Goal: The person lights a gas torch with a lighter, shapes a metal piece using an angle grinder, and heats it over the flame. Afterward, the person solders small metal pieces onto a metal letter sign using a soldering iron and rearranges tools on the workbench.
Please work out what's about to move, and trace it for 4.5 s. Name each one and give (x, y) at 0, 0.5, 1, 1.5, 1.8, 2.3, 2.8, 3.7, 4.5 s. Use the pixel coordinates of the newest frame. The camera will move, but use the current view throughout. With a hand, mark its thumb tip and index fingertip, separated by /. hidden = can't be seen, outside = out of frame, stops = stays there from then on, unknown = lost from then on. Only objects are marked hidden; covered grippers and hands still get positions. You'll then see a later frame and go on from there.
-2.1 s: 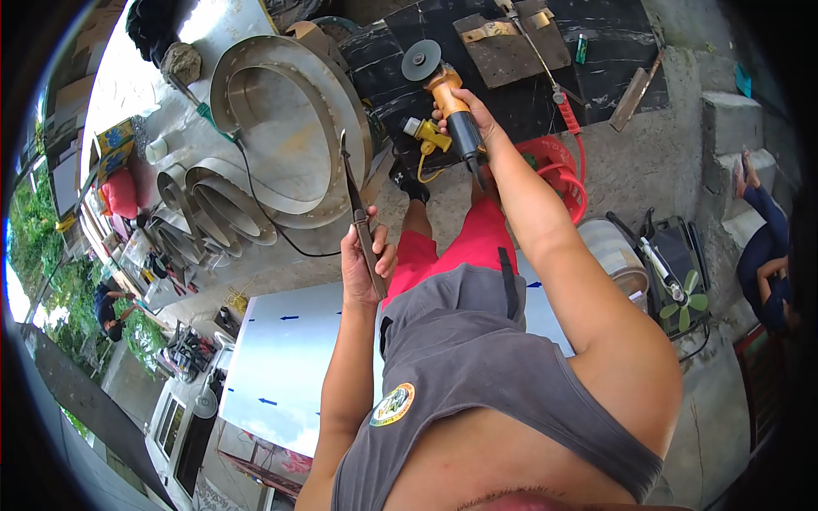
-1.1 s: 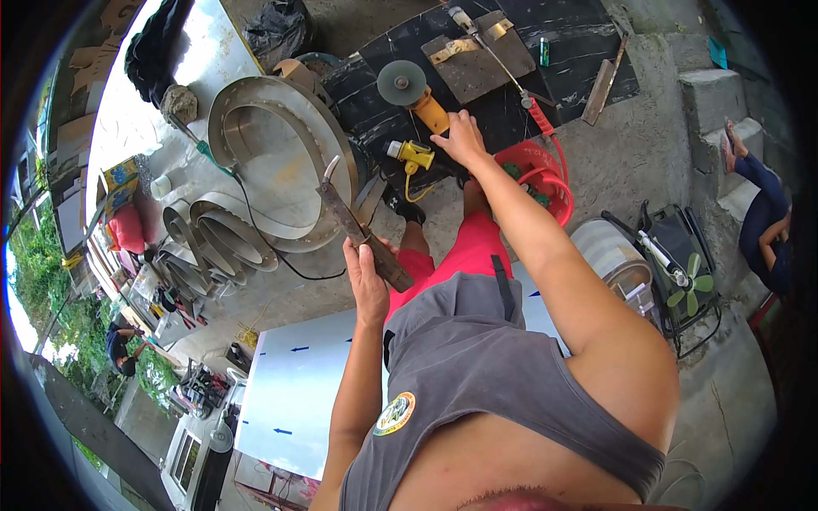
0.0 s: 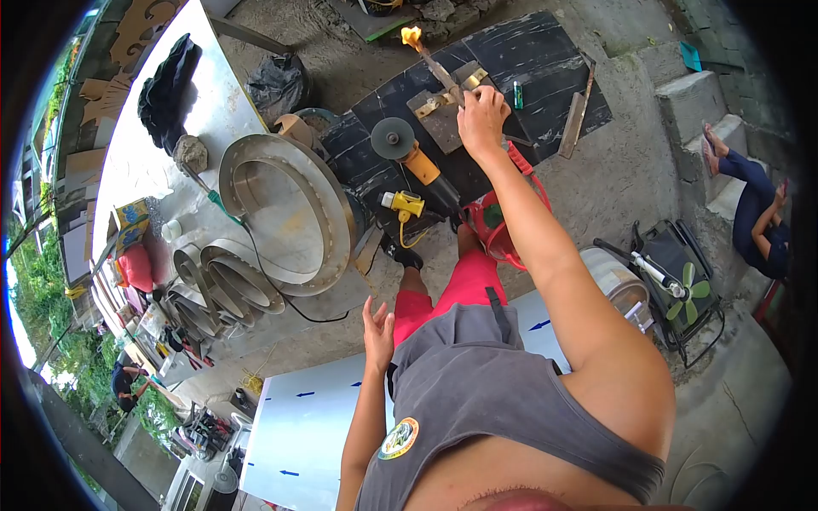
left hand: (391, 315)/(370, 297) (386, 339)/(372, 326) (388, 340)/(379, 328) (388, 342)/(371, 330) (390, 342)/(374, 330) (387, 347)/(374, 335) (373, 374)/(381, 368) outside outside
right hand: (462, 108)/(466, 97) (459, 102)/(460, 86) (460, 108)/(464, 89) (464, 112)/(467, 94) (467, 112)/(473, 96) (468, 121)/(484, 102) (448, 277)/(446, 260) (421, 432)/(410, 431) (458, 438)/(449, 439)

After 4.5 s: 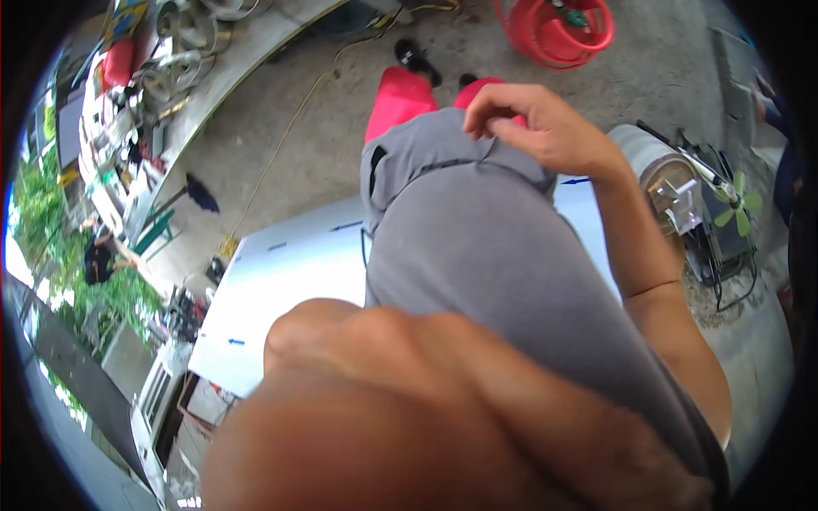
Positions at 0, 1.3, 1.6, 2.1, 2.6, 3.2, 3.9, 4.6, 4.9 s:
thin solder stick: hidden hidden hidden hidden (160, 111) (160, 111) (160, 111) (194, 104) (189, 104)
left hand: (441, 496)/(477, 496) (347, 192)/(364, 189) (181, 220)/(186, 205) unknown
right hand: (496, 129)/(474, 129) (412, 85)/(402, 74) unknown

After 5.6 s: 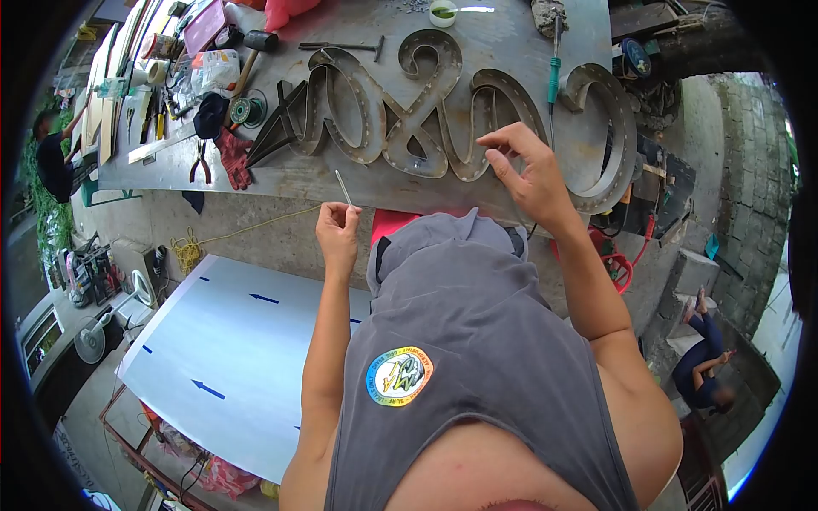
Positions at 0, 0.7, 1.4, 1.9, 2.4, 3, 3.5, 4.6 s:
thin solder stick: (344, 189) (355, 173) stops
left hand: (351, 206)/(348, 207) (350, 188)/(346, 191) (350, 227)/(348, 225) (341, 243)/(339, 240) (363, 41)/(362, 37) (409, 14)/(403, 9) outside outside
right hand: (494, 153)/(489, 142) (416, 169)/(417, 163) (415, 168)/(418, 161) (497, 106)/(498, 105) (494, 116)/(492, 113) (521, 96)/(518, 94) (521, 101)/(518, 99) (557, 67)/(560, 63)

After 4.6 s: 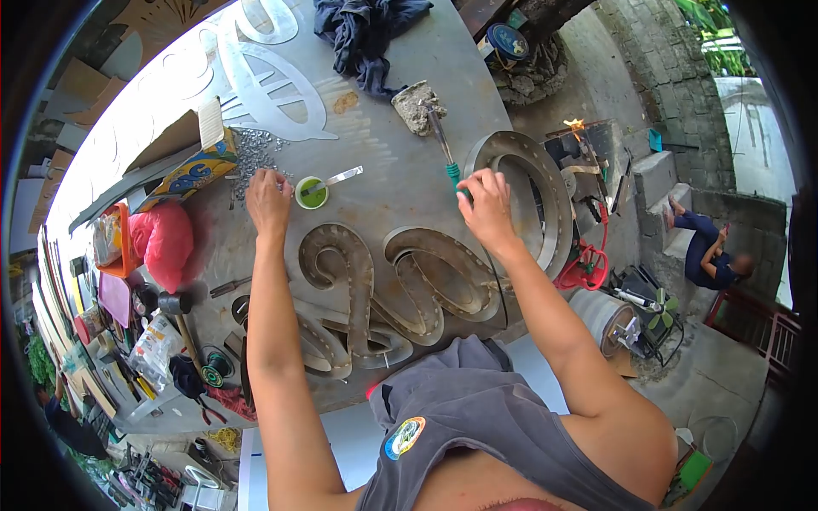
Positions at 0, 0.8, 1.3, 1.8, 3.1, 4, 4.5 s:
green-handled soldering iron: (451, 165) (447, 162) (489, 309) (467, 388) (433, 425) (435, 429) (431, 434)
left hand: (284, 183)/(280, 180) (321, 337)/(316, 333) (333, 360)/(331, 356) (352, 381)/(350, 378) (347, 376)/(344, 372) (344, 369)/(345, 366) (342, 364)/(344, 362)
right hand: (460, 198)/(461, 190) (451, 179)/(472, 165) (503, 360)/(524, 346) (479, 434)/(492, 421) (434, 465)/(448, 457) (434, 468)/(446, 459) (430, 471)/(443, 463)

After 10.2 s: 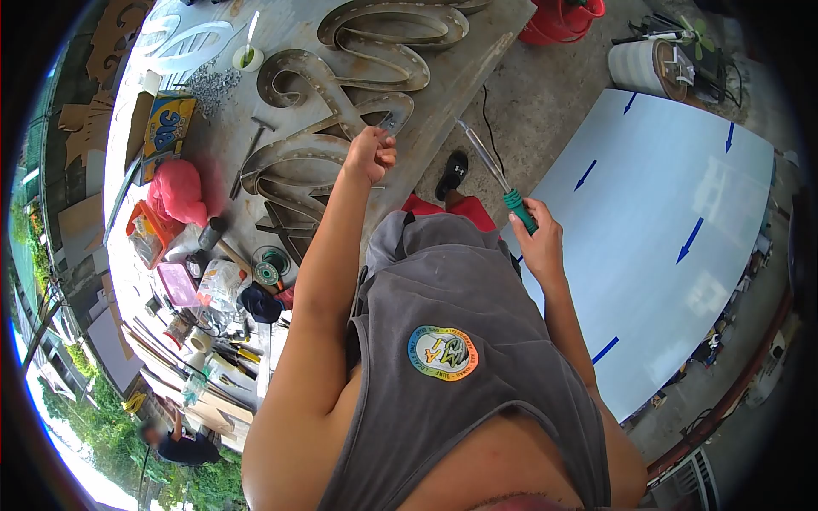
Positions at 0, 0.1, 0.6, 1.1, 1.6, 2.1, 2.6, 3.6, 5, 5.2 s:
green-handled soldering iron: (504, 183) (505, 184) (505, 183) (503, 184) (504, 183) (504, 182) (502, 184) (502, 183) (444, 190) (434, 188)
left hand: (382, 131)/(382, 135) (382, 130)/(381, 134) (381, 130)/(381, 132) (383, 130)/(387, 130) (382, 129)/(386, 132) (384, 129)/(383, 133) (384, 129)/(386, 132) (384, 129)/(388, 128) (400, 223)/(401, 210) (422, 211)/(426, 211)
right hand: (513, 215)/(523, 202) (515, 216)/(525, 204) (516, 214)/(525, 201) (514, 214)/(523, 201) (514, 213)/(523, 200) (514, 213)/(524, 200) (512, 214)/(522, 200) (512, 213)/(521, 200) (471, 227)/(472, 196) (462, 220)/(461, 194)

